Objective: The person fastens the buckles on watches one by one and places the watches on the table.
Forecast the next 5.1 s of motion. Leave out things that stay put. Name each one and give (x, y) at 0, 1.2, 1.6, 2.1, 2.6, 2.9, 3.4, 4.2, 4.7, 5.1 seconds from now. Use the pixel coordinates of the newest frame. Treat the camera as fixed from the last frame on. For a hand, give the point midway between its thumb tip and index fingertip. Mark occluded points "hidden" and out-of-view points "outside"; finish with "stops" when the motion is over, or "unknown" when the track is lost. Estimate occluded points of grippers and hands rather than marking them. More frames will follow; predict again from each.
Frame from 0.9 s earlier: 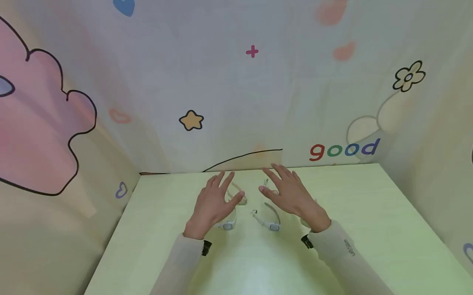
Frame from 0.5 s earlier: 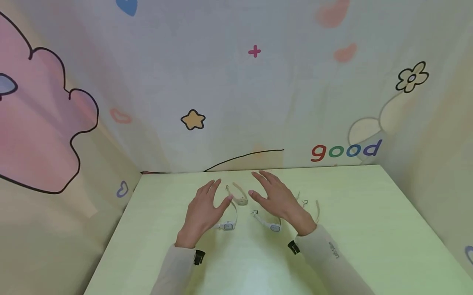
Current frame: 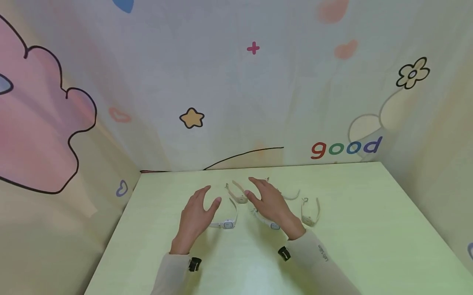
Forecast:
left hand: (219, 189) (211, 212) (213, 217) (215, 218) (215, 220) (215, 222) (216, 223) (213, 211) (215, 205) (219, 201)
right hand: (249, 182) (241, 199) (239, 205) (239, 208) (239, 211) (239, 213) (238, 214) (238, 209) (236, 204) (239, 198)

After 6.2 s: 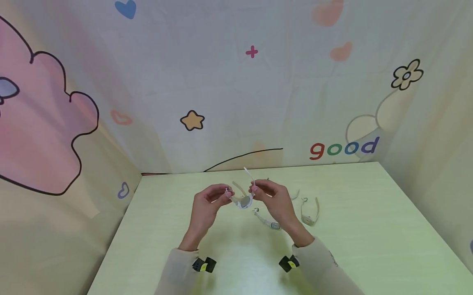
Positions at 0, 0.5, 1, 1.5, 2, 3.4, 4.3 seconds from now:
white wristwatch: (245, 201) (257, 198) (265, 197) (268, 197) (267, 197) stops
left hand: (234, 188) (244, 185) (250, 181) (255, 180) (256, 182) (260, 187) (259, 186)
right hand: (253, 184) (266, 180) (272, 182) (274, 187) (271, 189) (268, 192) (267, 193)

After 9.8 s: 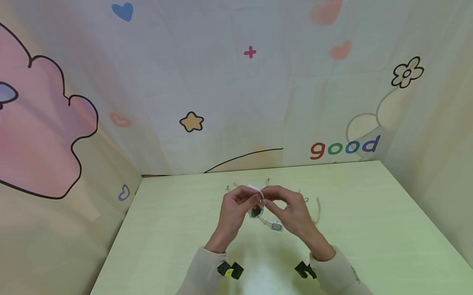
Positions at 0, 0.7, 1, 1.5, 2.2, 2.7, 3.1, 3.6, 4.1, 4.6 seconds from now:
right hand: (262, 194) (264, 194) (264, 194) (264, 195) (265, 190) (265, 188) (267, 186) (270, 187) (268, 192) (267, 192)

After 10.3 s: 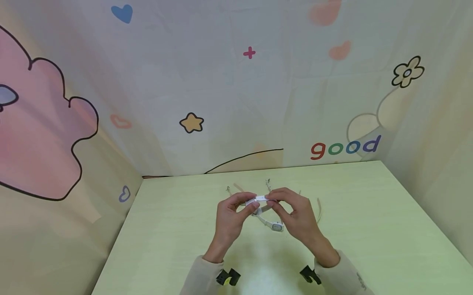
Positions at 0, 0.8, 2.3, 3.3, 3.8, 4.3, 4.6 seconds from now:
white wristwatch: (259, 204) (261, 208) (237, 208) (226, 216) (225, 221) stops
left hand: (259, 197) (260, 199) (236, 198) (223, 207) (222, 212) stops
right hand: (268, 198) (268, 197) (246, 196) (234, 206) (233, 210) stops

